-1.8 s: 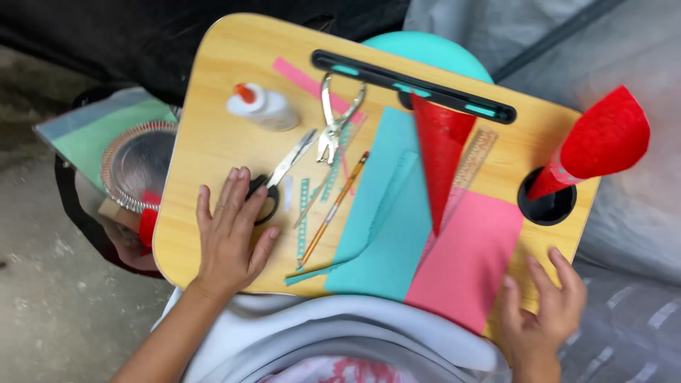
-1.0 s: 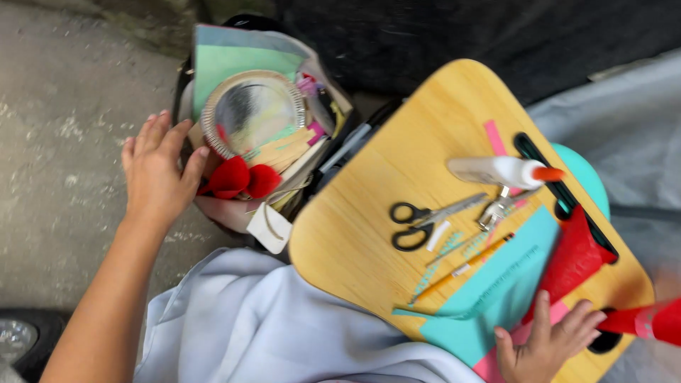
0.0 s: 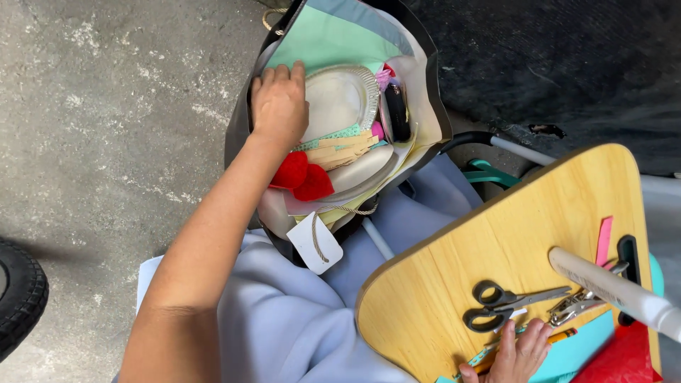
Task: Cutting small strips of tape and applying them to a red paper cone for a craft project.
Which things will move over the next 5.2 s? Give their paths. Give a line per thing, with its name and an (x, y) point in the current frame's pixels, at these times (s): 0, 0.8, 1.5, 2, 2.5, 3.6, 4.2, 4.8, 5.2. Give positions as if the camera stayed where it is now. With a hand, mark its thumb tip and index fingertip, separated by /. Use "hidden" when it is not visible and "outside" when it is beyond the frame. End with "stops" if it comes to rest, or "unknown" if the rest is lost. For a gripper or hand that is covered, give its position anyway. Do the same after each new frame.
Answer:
roll of white tape: hidden (340, 139) (340, 139) (340, 139) (353, 139) outside outside outside outside
silver foil paper plate: (332, 109) (350, 204) (355, 193) (350, 155) (367, 171) (597, 338) stops
left hand: (297, 101)/(295, 63) (317, 231)/(337, 205) (338, 234)/(337, 225) (318, 131)/(314, 133) (346, 149)/(346, 144) outside outside outside outside
right hand: (461, 365)/(514, 321) (506, 368)/(508, 362) (502, 357)/(503, 356) (483, 366)/(488, 363) (483, 365)/(487, 368) outside outside outside outside

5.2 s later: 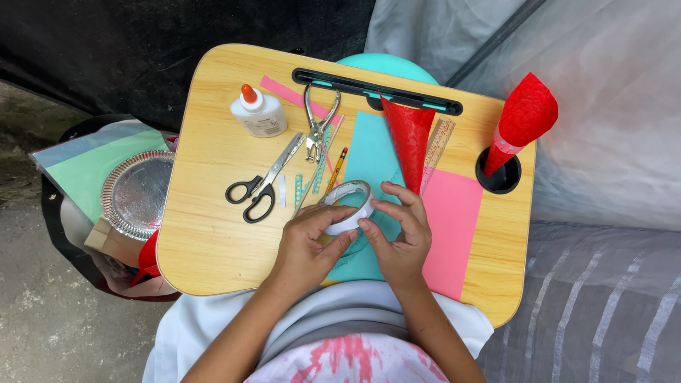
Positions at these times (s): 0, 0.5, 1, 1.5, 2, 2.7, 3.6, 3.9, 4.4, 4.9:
black-handled scissors: (266, 180) (266, 180) (266, 180) (266, 180) (266, 180) (266, 180) (266, 180) (266, 180) (275, 172) (271, 156)
roll of white tape: (346, 207) (339, 205) (350, 217) (340, 233) (340, 234) (345, 224) (349, 225) (355, 229) (361, 226) (360, 224)
small white paper scrap: (282, 190) (282, 190) (282, 190) (282, 190) (282, 190) (282, 190) (282, 190) (282, 190) (282, 190) (306, 189)
left hand: (353, 234)/(353, 211) (354, 231)/(351, 212) (350, 248)/(348, 241) (345, 248)/(341, 248) (342, 242)/(341, 226) (347, 242)/(343, 225) (352, 243)/(350, 226) (289, 203)/(288, 197) (266, 200)/(266, 175) (300, 176)/(301, 169)
right hand: (360, 218)/(371, 203) (358, 218)/(363, 210) (395, 187)/(396, 188) (408, 156)/(412, 159) (364, 199)/(407, 133) (351, 222)/(404, 166) (349, 236)/(377, 186) (359, 235)/(389, 187) (364, 230)/(398, 183) (365, 230)/(400, 182)

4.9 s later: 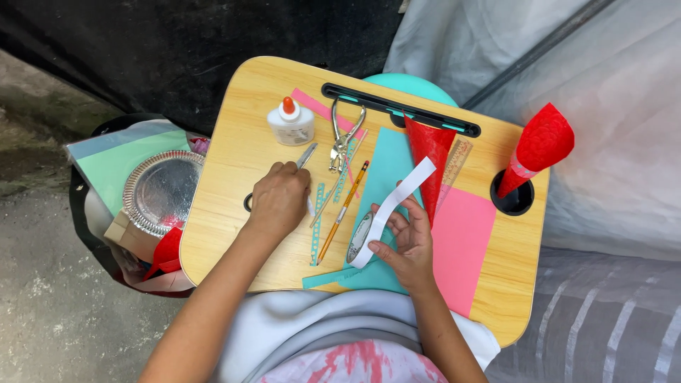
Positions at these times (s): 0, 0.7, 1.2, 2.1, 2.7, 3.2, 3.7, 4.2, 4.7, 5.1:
black-handled scissors: (292, 172) (292, 172) (271, 194) (270, 245) (310, 243) (314, 241) (289, 235) (321, 237) (336, 244) (302, 227)
roll of white tape: (362, 239) (352, 245) (351, 246) (350, 248) (349, 254) (351, 254) (354, 249) (342, 267) (343, 264) (316, 245)
long strip of white tape: hidden hidden hidden hidden hidden hidden (399, 183) (406, 184) (412, 191) (418, 191)
small white paper scrap: (310, 205) (368, 107) (354, 124) stops
left hand: (302, 192)/(303, 185) (351, 107)/(352, 110) (257, 204)/(257, 202) (270, 270)/(267, 236) (278, 253)/(299, 224) (287, 246)/(307, 224) (270, 258)/(272, 221) (334, 257)/(321, 227) (324, 251)/(325, 228) (294, 242)/(287, 215)
right hand: (366, 245)/(400, 199) (351, 254)/(378, 207) (354, 252)/(382, 203) (352, 255)/(373, 203) (348, 265)/(364, 212) (350, 263)/(365, 209) (356, 259)/(385, 190) (367, 247)/(398, 190) (411, 216)/(410, 204) (414, 211)/(413, 204)

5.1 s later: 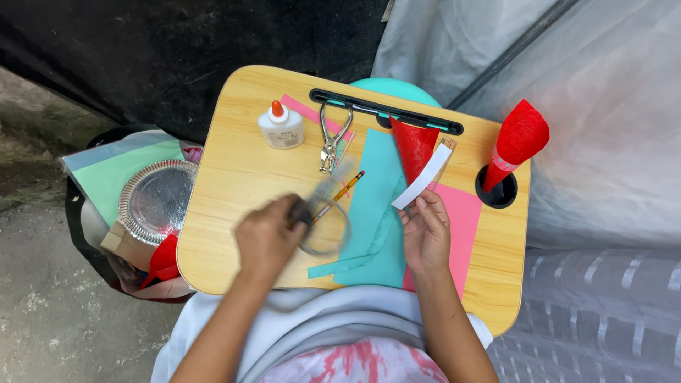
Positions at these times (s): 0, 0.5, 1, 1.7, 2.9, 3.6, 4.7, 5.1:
black-handled scissors: (315, 201) (243, 180) (342, 254) stops
roll of white tape: (323, 227) (260, 201) (230, 221) stops
long strip of white tape: (425, 178) (414, 184) (395, 182) (391, 186) (390, 189) (388, 188) (383, 185) (379, 185)
left hand: (300, 226)/(294, 199) (249, 198)/(225, 180) (342, 293)/(335, 247) (347, 289)/(341, 243) (351, 280)/(345, 239) (347, 282)/(342, 245) (350, 287)/(339, 247) (349, 288)/(339, 249)
right hand: (420, 198)/(419, 191) (410, 200)/(411, 193) (384, 219)/(394, 192) (381, 224)/(389, 196) (379, 225)/(390, 200) (377, 226)/(388, 200) (365, 235)/(379, 199) (364, 233)/(378, 198)

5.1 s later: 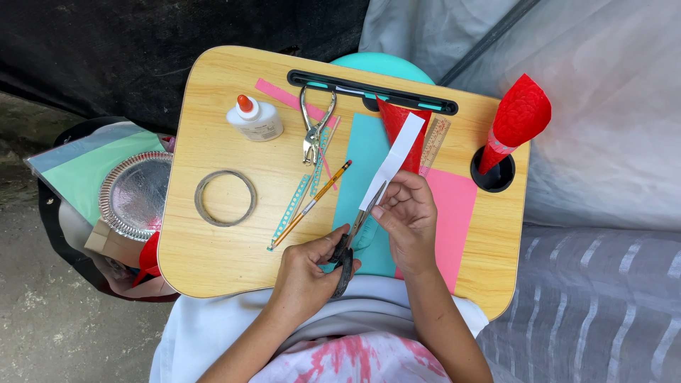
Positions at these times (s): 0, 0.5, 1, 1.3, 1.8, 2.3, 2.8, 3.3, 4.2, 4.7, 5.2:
black-handled scissors: (353, 232) (353, 236) (353, 239) (354, 239) (355, 244) (355, 247) (351, 246) (335, 229) (350, 228) stops
long strip of white tape: (394, 162) (392, 161) (392, 161) (391, 161) (391, 161) (388, 168) (394, 170) (403, 167) (375, 176) stops
left hand: (355, 268)/(346, 228) (357, 270)/(349, 231) (357, 270)/(351, 236) (357, 269)/(353, 237) (360, 274)/(357, 245) (359, 278)/(357, 248) (354, 275)/(344, 238) (323, 260)/(312, 210) (352, 259)/(339, 207) (353, 258)/(341, 208) (355, 257)/(344, 210)
right hand: (373, 213)/(391, 176) (375, 212)/(392, 174) (374, 211)/(391, 173) (374, 212)/(391, 173) (375, 208)/(391, 174) (378, 203)/(421, 140) (382, 197)/(388, 196) (396, 197)/(399, 188) (370, 208)/(370, 200) (369, 206)/(371, 204) (367, 206)/(373, 206)

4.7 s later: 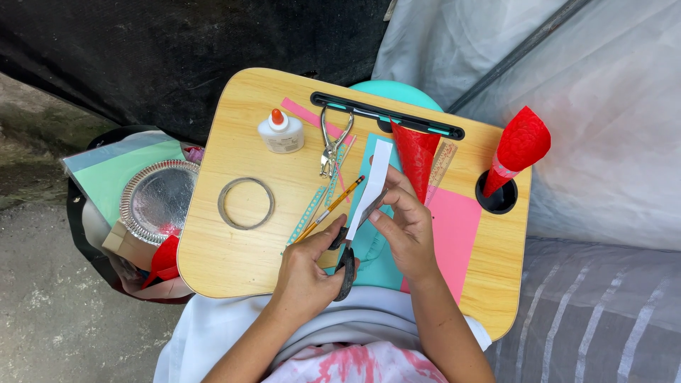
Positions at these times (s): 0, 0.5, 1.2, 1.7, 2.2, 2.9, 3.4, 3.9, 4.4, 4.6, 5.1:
black-handled scissors: (350, 238) (352, 236) (351, 236) (354, 234) (348, 236) (346, 237) (326, 206) (356, 219) (362, 221) (362, 221) (360, 227)
long strip of white tape: (373, 186) (376, 184) (381, 185) (389, 195) (377, 189) (402, 186) (402, 190) (394, 195) (384, 200) (383, 199) (378, 200)
left hand: (352, 267)/(343, 218) (354, 267)/(346, 221) (352, 266)/(352, 227) (345, 265)/(349, 225) (348, 262)/(346, 223) (343, 270)/(334, 225) (313, 236)/(305, 184) (337, 257)/(345, 196) (346, 257)/(356, 200) (347, 257)/(356, 202) (345, 258)/(355, 207)
right hand: (369, 216)/(371, 214) (368, 216)/(373, 216) (370, 215)/(373, 212) (396, 210)/(363, 191) (398, 203)/(391, 186) (399, 194)/(406, 197) (391, 207)/(399, 204) (392, 209)/(398, 207) (383, 211)/(387, 212) (381, 208)/(385, 214) (385, 203)/(384, 211)

